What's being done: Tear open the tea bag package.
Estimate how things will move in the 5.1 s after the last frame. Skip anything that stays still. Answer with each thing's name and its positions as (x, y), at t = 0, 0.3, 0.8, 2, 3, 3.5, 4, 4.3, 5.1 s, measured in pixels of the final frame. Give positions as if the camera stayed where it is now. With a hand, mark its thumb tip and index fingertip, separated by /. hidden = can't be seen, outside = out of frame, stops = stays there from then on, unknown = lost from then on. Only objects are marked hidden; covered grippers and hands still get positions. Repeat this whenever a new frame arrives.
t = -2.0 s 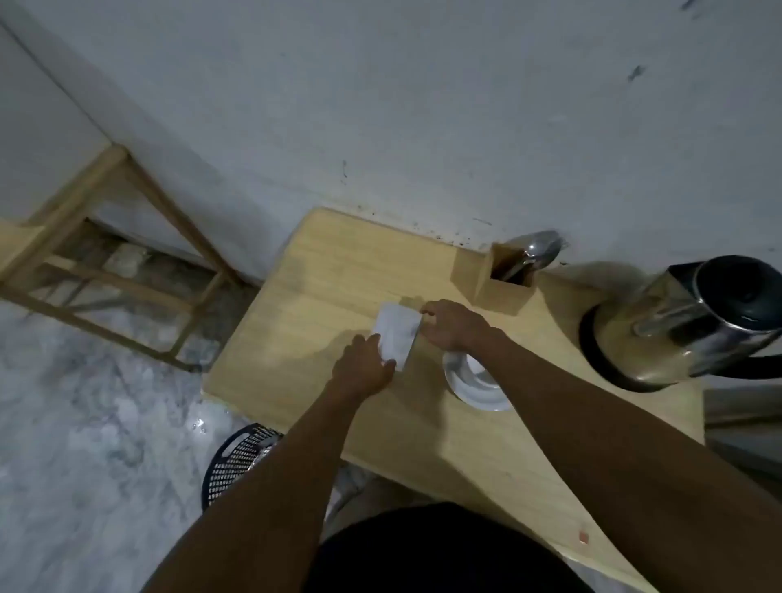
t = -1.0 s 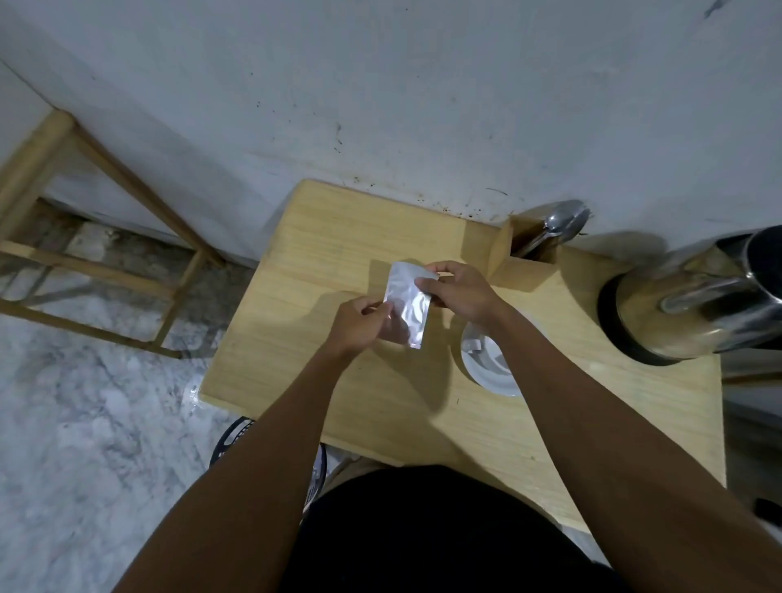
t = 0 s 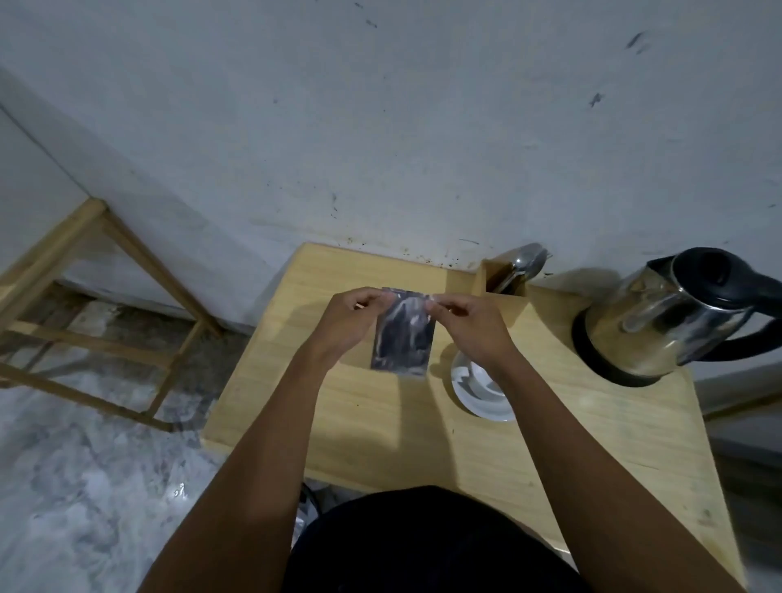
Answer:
silver foil tea packet: (403, 333) (398, 322) (399, 310) (420, 301) (409, 313) (413, 310) (410, 312) (411, 312) (408, 306)
left hand: (390, 293)/(395, 296) (392, 284)/(397, 284) (396, 267)/(403, 269) (422, 267)/(428, 275) (420, 263)/(431, 277) (418, 255)/(434, 266) (415, 252)/(431, 263) (425, 260)/(433, 279) (418, 262)/(429, 275)
right hand: (428, 303)/(423, 301) (426, 295)/(423, 294) (431, 291)/(423, 294) (440, 265)/(434, 262) (427, 269)/(438, 276) (431, 262)/(437, 267) (432, 263)/(430, 268) stops

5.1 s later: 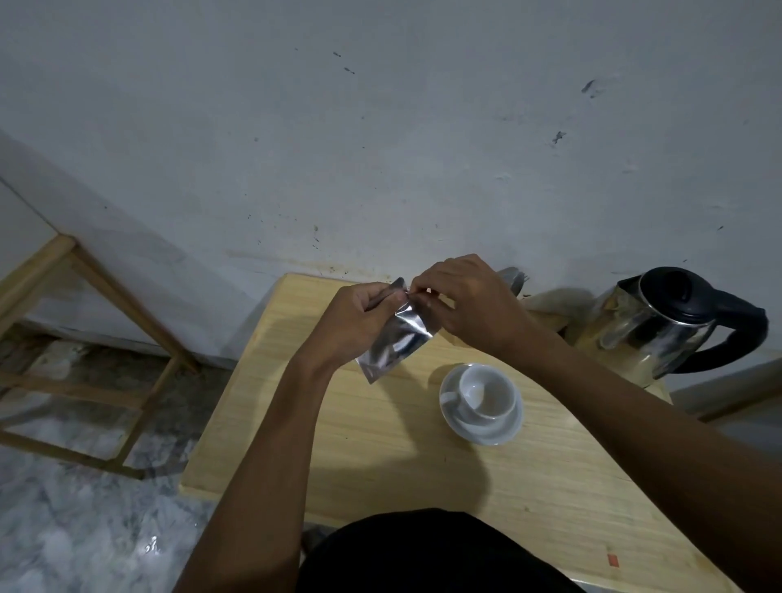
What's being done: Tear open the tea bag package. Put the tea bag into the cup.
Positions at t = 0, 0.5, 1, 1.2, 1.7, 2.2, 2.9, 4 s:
silver foil tea packet: (396, 335) (371, 328) (377, 332) (382, 336) (364, 369) (384, 380) (495, 413) (501, 374)
narrow silver foil strip: hidden hidden (441, 324) (452, 337) (395, 406) stops
left hand: (404, 291)/(415, 304) (374, 278)/(389, 289) (378, 288)/(393, 298) (376, 296)/(391, 310) (358, 336)/(372, 339) (377, 346)/(390, 349) (501, 384)/(480, 398) (469, 369)/(473, 369)
right hand: (417, 295)/(415, 291) (405, 291)/(401, 298) (459, 319)/(454, 318) (468, 324)/(469, 321) (403, 396)/(398, 389) (431, 384)/(419, 381) (489, 464)/(517, 410) (530, 383)/(528, 379)

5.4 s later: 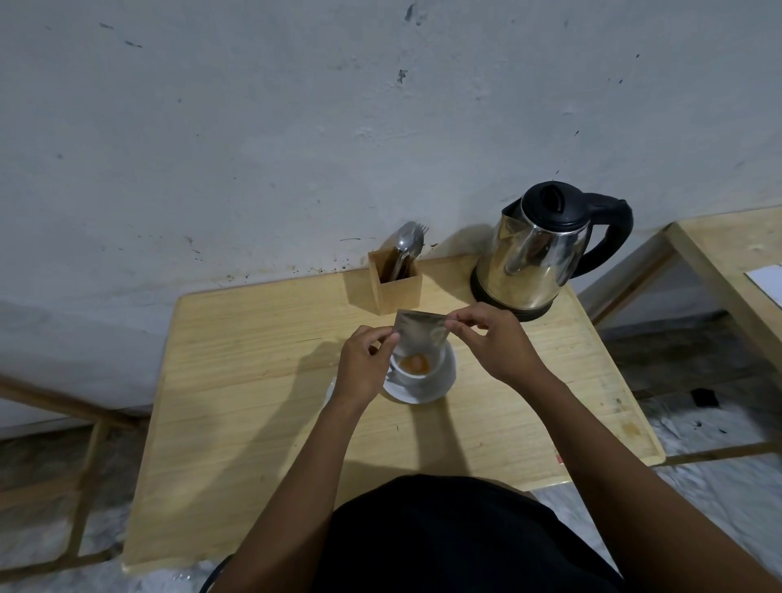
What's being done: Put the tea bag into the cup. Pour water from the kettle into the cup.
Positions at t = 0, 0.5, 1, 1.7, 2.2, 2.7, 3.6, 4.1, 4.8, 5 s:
silver foil tea packet: (420, 333) (420, 333) (417, 332) (417, 331) (418, 328) (408, 328) (334, 384) stops
left hand: (394, 334)/(397, 327) (392, 334)/(391, 328) (390, 333)/(389, 326) (393, 334)/(389, 328) (393, 332)/(394, 328) (366, 320)/(382, 348) (322, 385)/(309, 408) (344, 401)/(333, 394) (391, 354)/(395, 366) (389, 355)/(394, 369)
right hand: (448, 324)/(442, 322) (446, 324)/(442, 322) (442, 322)/(440, 323) (441, 326)/(440, 328) (439, 324)/(436, 325) (440, 332)/(436, 324) (399, 359)/(398, 357) (413, 381)/(432, 342) (576, 273)/(588, 288) (611, 217)/(621, 211)

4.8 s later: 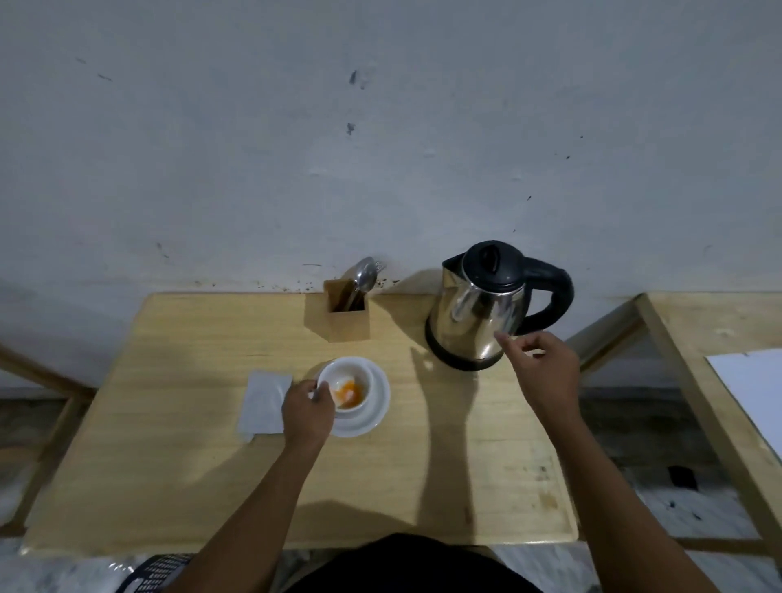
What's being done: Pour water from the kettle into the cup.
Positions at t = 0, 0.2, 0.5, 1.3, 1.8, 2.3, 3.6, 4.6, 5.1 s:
steel kettle with black lid and handle: (479, 307) (479, 307) (481, 307) (482, 306) (474, 304) (443, 349) (445, 362) (456, 372) (456, 372)
right hand: (501, 334)/(512, 350) (542, 285)/(558, 279) (538, 248)/(537, 281) (525, 262)/(555, 295) (514, 259)/(554, 291) (425, 291)/(492, 290) (385, 324)/(439, 302) (395, 333)/(450, 317) (397, 333)/(451, 316)

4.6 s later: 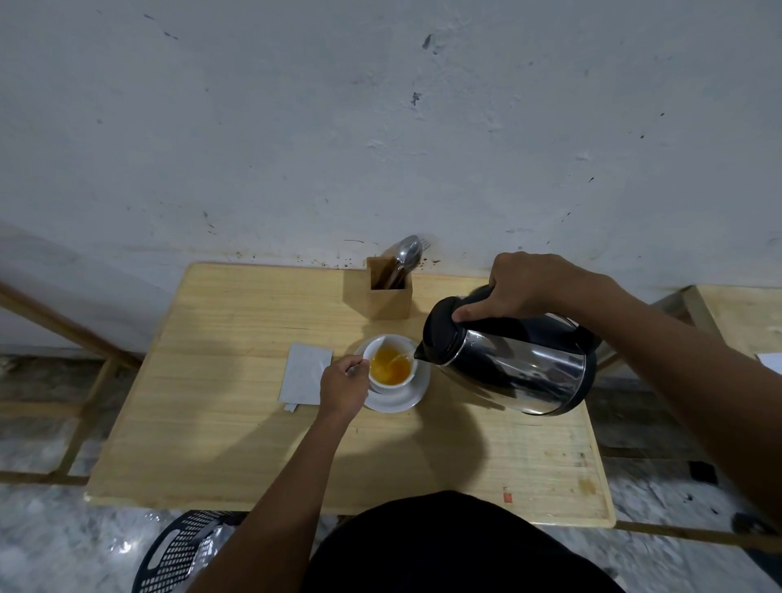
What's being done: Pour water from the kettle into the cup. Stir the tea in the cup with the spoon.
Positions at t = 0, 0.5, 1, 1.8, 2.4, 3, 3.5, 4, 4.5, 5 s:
steel kettle with black lid and handle: (510, 356) (510, 356) (508, 354) (505, 348) (534, 303) (535, 290) (531, 290) stops
right hand: (452, 313)/(509, 300) (454, 314)/(509, 300) (459, 312)/(516, 303) (481, 302)/(545, 298) (597, 248)/(617, 295) (606, 237)/(614, 279) (599, 228)/(604, 272) (576, 251)/(580, 242) (407, 278)/(417, 282) (403, 273)/(405, 276)

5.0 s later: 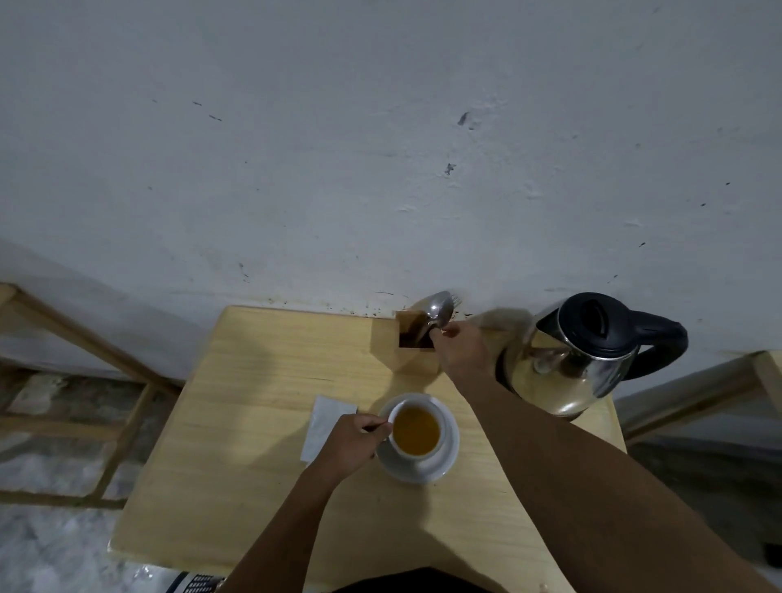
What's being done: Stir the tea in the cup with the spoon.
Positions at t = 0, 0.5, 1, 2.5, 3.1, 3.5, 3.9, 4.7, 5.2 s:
metal spoon: (435, 320) (471, 312) (461, 423) (417, 440) (419, 431) (423, 444) (428, 430) (449, 433) (463, 443)
right hand: (433, 331)/(435, 333) (462, 308)/(460, 309) (472, 434)/(450, 430) (422, 426)/(435, 422) (426, 422)/(435, 417) (429, 425)/(440, 416) (442, 412)/(446, 408) (466, 444)/(466, 442) (478, 468)/(478, 463)

